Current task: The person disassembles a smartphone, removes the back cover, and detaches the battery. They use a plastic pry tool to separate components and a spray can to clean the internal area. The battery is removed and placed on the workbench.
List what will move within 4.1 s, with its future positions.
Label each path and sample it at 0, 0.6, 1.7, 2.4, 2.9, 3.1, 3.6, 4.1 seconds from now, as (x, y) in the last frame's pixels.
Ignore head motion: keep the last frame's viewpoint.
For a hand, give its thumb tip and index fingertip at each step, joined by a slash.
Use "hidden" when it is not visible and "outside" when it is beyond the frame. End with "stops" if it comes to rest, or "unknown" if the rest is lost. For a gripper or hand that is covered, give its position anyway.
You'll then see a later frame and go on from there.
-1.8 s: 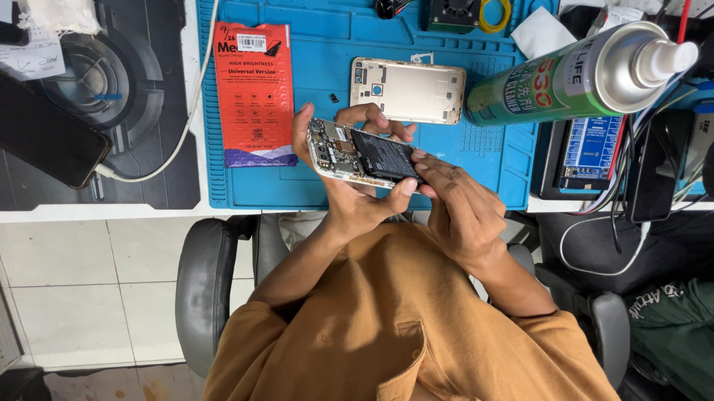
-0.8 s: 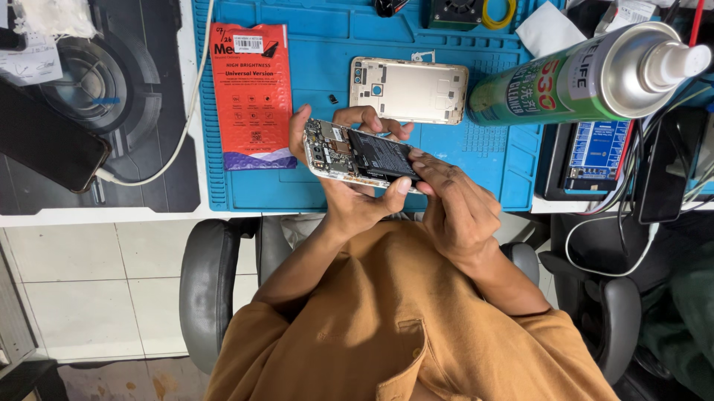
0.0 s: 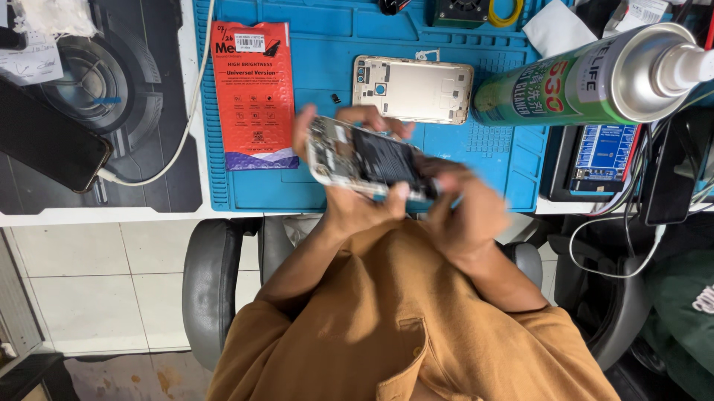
opened smartphone body: (371, 159) (363, 149) (374, 140) (371, 138) (368, 134) (360, 130) (373, 133) (359, 121)
black phone battery: (386, 160) (382, 154) (388, 165) (390, 167) (384, 157) (374, 155) (388, 158) (368, 145)
thin grey plastic pry pick: hidden hidden (443, 183) (448, 182) (426, 161) (420, 165) stops
left hand: (414, 196)/(323, 118) (384, 179)/(320, 86) (345, 179)/(388, 78) (338, 183)/(383, 93) (341, 178)/(371, 88) (327, 163)/(363, 85) (340, 169)/(368, 92) (312, 135)/(362, 84)
right hand: (447, 154)/(441, 157) (503, 152)/(484, 147) (449, 183)/(459, 175) (436, 183)/(448, 186) (432, 159)/(438, 157) (430, 159)/(432, 154) (426, 169)/(436, 174) (433, 161)/(435, 159)

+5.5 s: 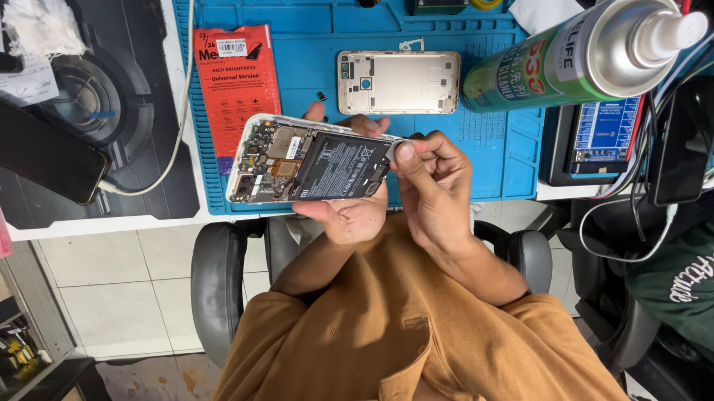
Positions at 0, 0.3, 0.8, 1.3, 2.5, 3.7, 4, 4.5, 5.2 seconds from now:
opened smartphone body: (312, 162) (310, 166) (321, 151) (320, 130) (341, 113) (357, 113) (350, 117) (351, 138) (355, 133)
black phone battery: (340, 167) (338, 172) (349, 167) (342, 150) (356, 131) (366, 130) (364, 138) (366, 154) (371, 150)
thin grey plastic pry pick: (396, 150) (401, 148) (400, 145) (398, 142) hidden hidden hidden hidden (426, 157)
left hand: (294, 217)/(325, 120) (287, 208)/(329, 131) (289, 181)/(376, 146) (293, 158)/(347, 107) (400, 156)/(316, 73) (407, 153)/(326, 70) (411, 152)/(321, 87) (413, 160)/(323, 113) (412, 170)/(318, 111)
right hand: (407, 151)/(411, 153) (403, 155)/(409, 150) (399, 160)/(412, 159) (392, 159)/(403, 148) (406, 157)/(404, 147) (447, 175)/(474, 140) (417, 153)/(417, 133) (420, 158)/(416, 149) (428, 158)/(422, 145)

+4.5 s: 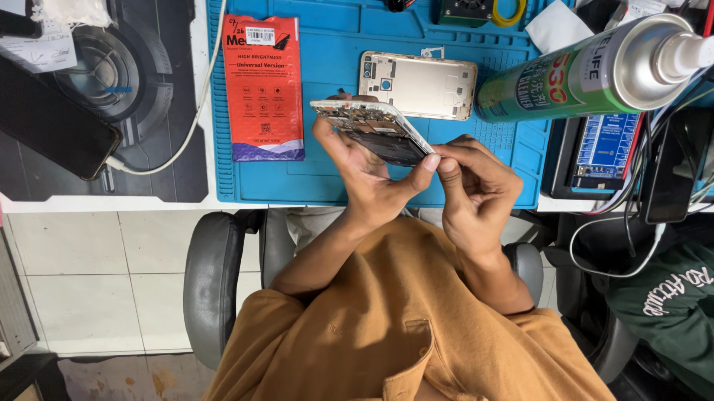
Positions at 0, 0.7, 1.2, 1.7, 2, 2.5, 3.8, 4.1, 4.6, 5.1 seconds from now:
opened smartphone body: (375, 130) (379, 126) (395, 102) (399, 104) (404, 123) (395, 135) (405, 130) stops
black phone battery: (387, 147) (393, 144) (404, 123) (409, 124) (407, 130) (397, 140) (408, 140) stops
green spray can: (588, 75) (588, 75) (588, 75) (588, 75) (588, 75) (588, 75) (499, 239) (501, 241) (504, 242) (507, 243)
thin grey plastic pry pick: hidden (444, 155) (452, 130) (455, 119) (453, 130) (443, 142) (449, 158) stops
left hand: (432, 157)/(350, 104) (431, 166)/(345, 102) (412, 152)/(350, 79) (407, 138)/(360, 82) (404, 138)/(378, 77) (382, 130)/(414, 96) (371, 107)/(437, 111) stops
right hand: (439, 155)/(435, 147) (447, 155)/(441, 143) (458, 135)/(449, 119) (460, 124)/(461, 109) (457, 130)/(455, 112) (542, 127)/(607, 116) (484, 273)/(477, 198) (489, 276)/(480, 202) (493, 280)/(483, 203) (498, 277)/(506, 203)

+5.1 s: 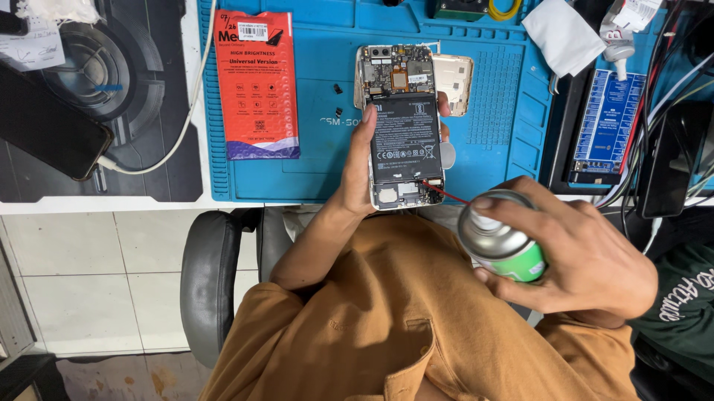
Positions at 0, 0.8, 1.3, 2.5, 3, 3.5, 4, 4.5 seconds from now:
opened smartphone body: (403, 127) (405, 96) (392, 105) (389, 121) (387, 129) (384, 129) (379, 132) (381, 144)
black phone battery: (405, 137) (409, 115) (399, 128) (399, 144) (397, 151) (394, 150) (391, 153) (393, 165)
green spray can: (505, 241) (574, 117) (580, 113) stops
thin grey plastic pry pick: (447, 156) (457, 130) (444, 142) hidden hidden hidden hidden (441, 150)
left hand: (365, 104)/(435, 104) (374, 97)/(416, 72) (338, 90)/(422, 85) (329, 132)/(426, 81) (329, 142)/(430, 88) (326, 138)/(426, 87) (320, 139)/(421, 89) (321, 152)/(412, 120)
right hand: (495, 275)/(504, 201) (525, 120)/(681, 104) (456, 147)/(465, 126) (439, 151)/(442, 148) (431, 167)/(448, 166) (429, 168)/(447, 169) (430, 166)/(446, 165) (449, 151)/(458, 147)

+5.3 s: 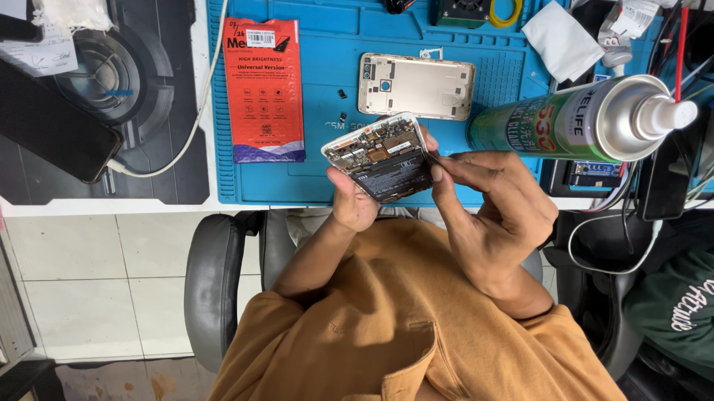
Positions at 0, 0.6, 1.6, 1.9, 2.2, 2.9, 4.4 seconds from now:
opened smartphone body: (383, 157) (383, 157) (389, 126) (383, 115) (386, 116) (376, 111) (379, 116)
black phone battery: (394, 177) (395, 177) (393, 144) (388, 132) (389, 132) (384, 132) (390, 140)
left hand: (321, 175)/(418, 143) (325, 176)/(412, 138) (416, 150)/(328, 59) (413, 156)/(338, 59) (410, 153)/(346, 65) (399, 145)/(382, 118) (407, 163)/(388, 129)
right hand: (437, 165)/(450, 157) (434, 163)/(446, 155) (421, 144)/(425, 133) (410, 148)/(414, 127) (416, 146)/(413, 130) (410, 144)/(410, 128) (417, 145)/(418, 133)

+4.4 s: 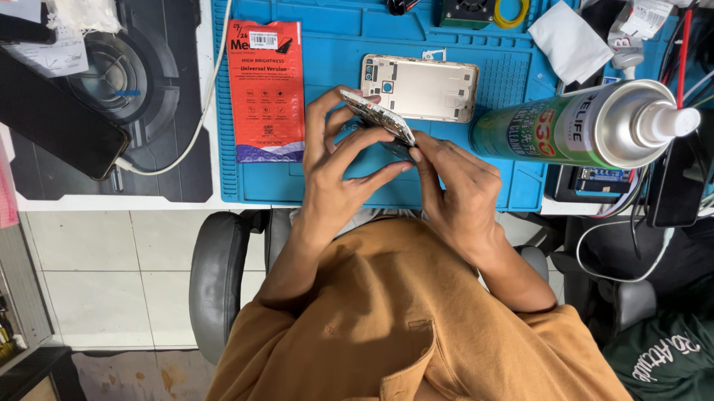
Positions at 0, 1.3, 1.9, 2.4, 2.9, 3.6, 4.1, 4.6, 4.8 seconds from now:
opened smartphone body: (379, 119) (375, 126) (378, 129) (378, 126) (376, 130) (389, 120) (388, 105) (395, 159) (403, 167)
black phone battery: (390, 143) (382, 143) (387, 148) (384, 147) (385, 153) (389, 173) (371, 183) (268, 174) (297, 125)
thin grey plastic pry pick: hidden hidden hidden hidden hidden hidden (417, 107) (395, 138) (399, 147)
left hand: (408, 166)/(389, 132) (403, 161)/(383, 148) (407, 161)/(384, 153) (408, 161)/(389, 144) (407, 158)/(378, 156) (410, 190)/(379, 175) (354, 196)/(359, 189) (294, 186)/(301, 185) (309, 144)/(312, 143)
right hand: (417, 149)/(418, 137) (413, 153)/(415, 142) (417, 151)/(424, 148) (418, 151)/(425, 151) (417, 151)/(423, 152) (436, 124)/(441, 122) (432, 109)/(437, 105) (404, 129)/(405, 125) (405, 138)/(403, 132)

